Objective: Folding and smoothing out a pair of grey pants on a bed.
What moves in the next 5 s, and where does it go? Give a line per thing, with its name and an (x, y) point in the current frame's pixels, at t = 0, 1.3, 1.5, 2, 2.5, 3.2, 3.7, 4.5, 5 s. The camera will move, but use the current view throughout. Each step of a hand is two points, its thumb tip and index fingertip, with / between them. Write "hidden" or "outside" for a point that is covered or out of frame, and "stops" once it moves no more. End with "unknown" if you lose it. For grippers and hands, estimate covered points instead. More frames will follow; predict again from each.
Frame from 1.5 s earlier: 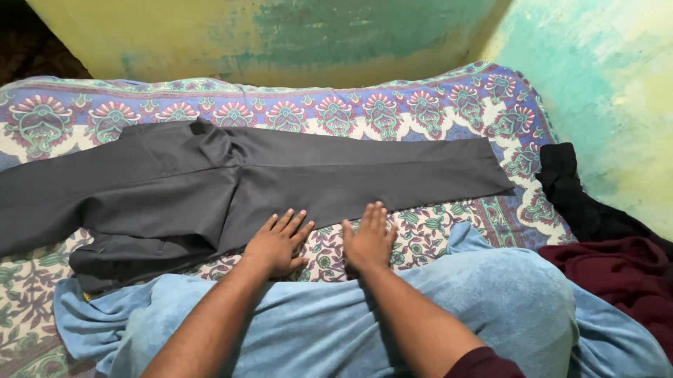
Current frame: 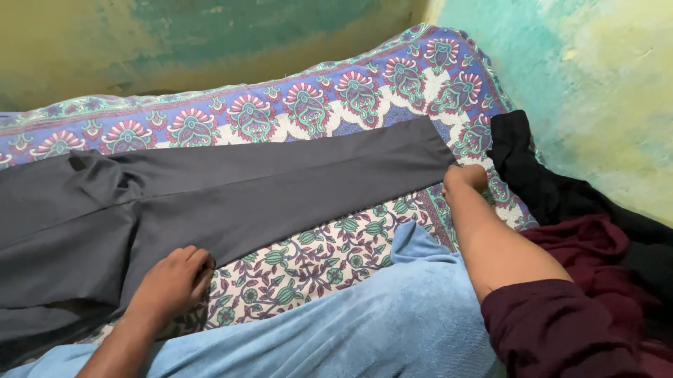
grey pants: (168, 218) (176, 208) (176, 208) (176, 208) (176, 208) (182, 227) stops
left hand: (210, 272)/(208, 265) (245, 231)/(222, 198) (245, 231)/(222, 199) (249, 230)/(225, 198) (233, 200)/(208, 176) (108, 164)/(101, 157) stops
right hand: (455, 169)/(459, 174) (374, 149)/(387, 122) (380, 149)/(394, 123) (386, 151)/(402, 123) (368, 185)/(372, 151) (378, 185)/(380, 151) stops

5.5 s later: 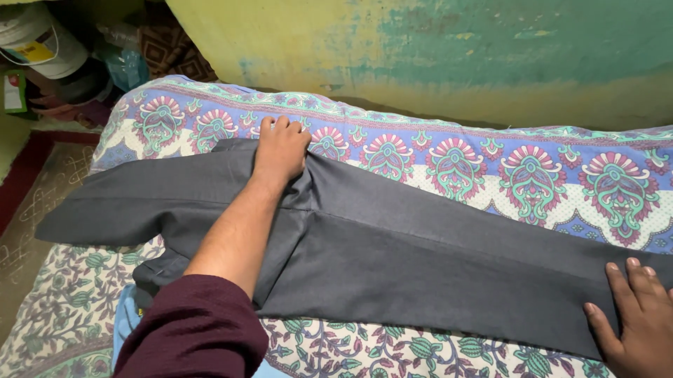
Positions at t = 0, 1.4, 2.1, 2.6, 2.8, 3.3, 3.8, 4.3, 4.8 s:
grey pants: (331, 242) (320, 228) (320, 228) (320, 228) (320, 228) (320, 228) (320, 228) (300, 228) (303, 227)
left hand: (300, 145)/(300, 140) (389, 221)/(375, 182) (395, 219)/(384, 181) (531, 303)/(534, 259) (511, 277)/(503, 230) (403, 217)/(393, 177) (336, 298)/(343, 273) (306, 311)/(310, 293) (300, 300)/(305, 283)
right hand: (593, 308)/(617, 270) (578, 288)/(601, 253) (620, 265)/(653, 232) (647, 270)/outside (649, 275)/outside (655, 278)/outside (541, 317)/(555, 285) (416, 361)/(433, 351) (408, 366)/(422, 348)

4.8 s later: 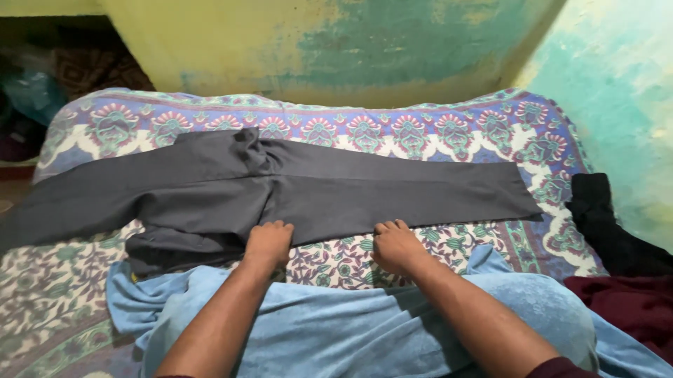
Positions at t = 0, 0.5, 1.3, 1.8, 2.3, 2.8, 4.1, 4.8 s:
grey pants: (276, 193) (282, 188) (279, 190) (280, 191) (281, 188) (287, 191) stops
left hand: (285, 245)/(285, 233) (266, 248)/(267, 240) (252, 249)/(251, 243) (270, 251)/(270, 238) (290, 239)/(286, 245) (318, 230)/(320, 239) (281, 229)/(279, 235) (270, 234)/(269, 242)
right hand: (374, 256)/(380, 246) (359, 258)/(362, 242) (347, 257)/(343, 241) (347, 257)/(344, 246) (342, 237)/(341, 240) (363, 225)/(360, 230) stops

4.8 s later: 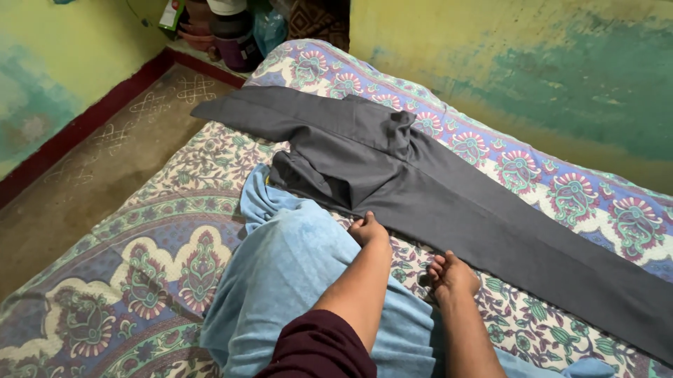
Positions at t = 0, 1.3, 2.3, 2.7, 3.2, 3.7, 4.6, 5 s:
grey pants: (408, 185) (415, 183) (401, 173) (401, 173) (401, 173) (399, 175) (392, 178) (392, 178)
left hand: (368, 212)/(363, 219) (375, 218)/(365, 219) (407, 232)/(402, 199) (405, 232)/(398, 195) (402, 238)/(402, 199) (404, 238)/(403, 199) (403, 239)/(403, 199) (403, 233)/(405, 209)
right hand: (453, 253)/(450, 256) (440, 248)/(440, 252) (424, 253)/(435, 242) (415, 261)/(429, 244) (416, 259)/(423, 236) (473, 272)/(481, 266) (432, 256)/(445, 250) (480, 264)/(497, 266)

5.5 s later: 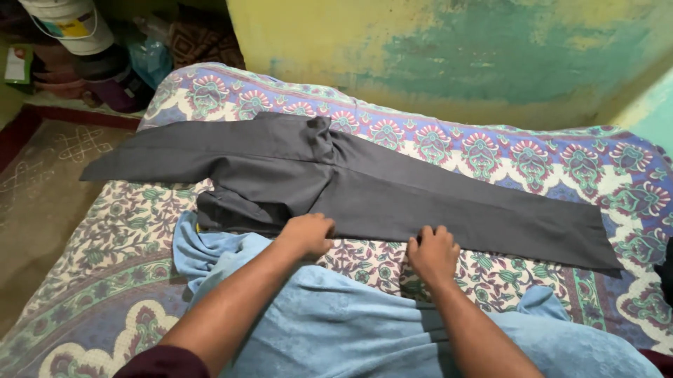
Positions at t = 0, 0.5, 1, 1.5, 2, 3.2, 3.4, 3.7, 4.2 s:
left hand: (331, 245)/(328, 237) (331, 239)/(327, 229) (329, 233)/(325, 230) (329, 226)/(326, 223) (319, 213)/(315, 205) (331, 236)/(321, 203) (331, 237)/(321, 203) (331, 222)/(326, 206) (288, 219)/(270, 226)
right hand: (409, 241)/(420, 237) (384, 233)/(394, 214) (372, 237)/(384, 215) (369, 242)/(381, 219) (359, 250)/(364, 225) (344, 261)/(350, 230) (366, 248)/(381, 228) (361, 242)/(360, 241) (328, 231)/(325, 235)

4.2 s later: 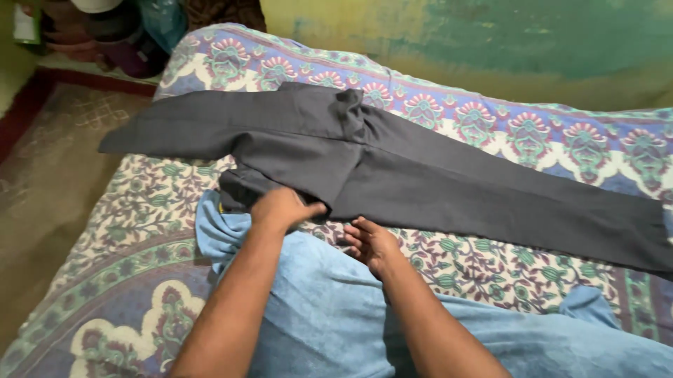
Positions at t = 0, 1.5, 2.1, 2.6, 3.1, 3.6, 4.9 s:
left hand: (321, 206)/(301, 212) (250, 189)/(247, 177) (274, 205)/(265, 182) (275, 201)/(264, 183) (278, 203)/(263, 184) (283, 212)/(263, 188) (261, 218)/(263, 205)
right hand: (359, 219)/(356, 222) (363, 220)/(358, 223) (364, 217)/(358, 222) (385, 209)/(392, 219) (411, 217)/(412, 229) (383, 217)/(388, 227) (386, 219)/(389, 230)

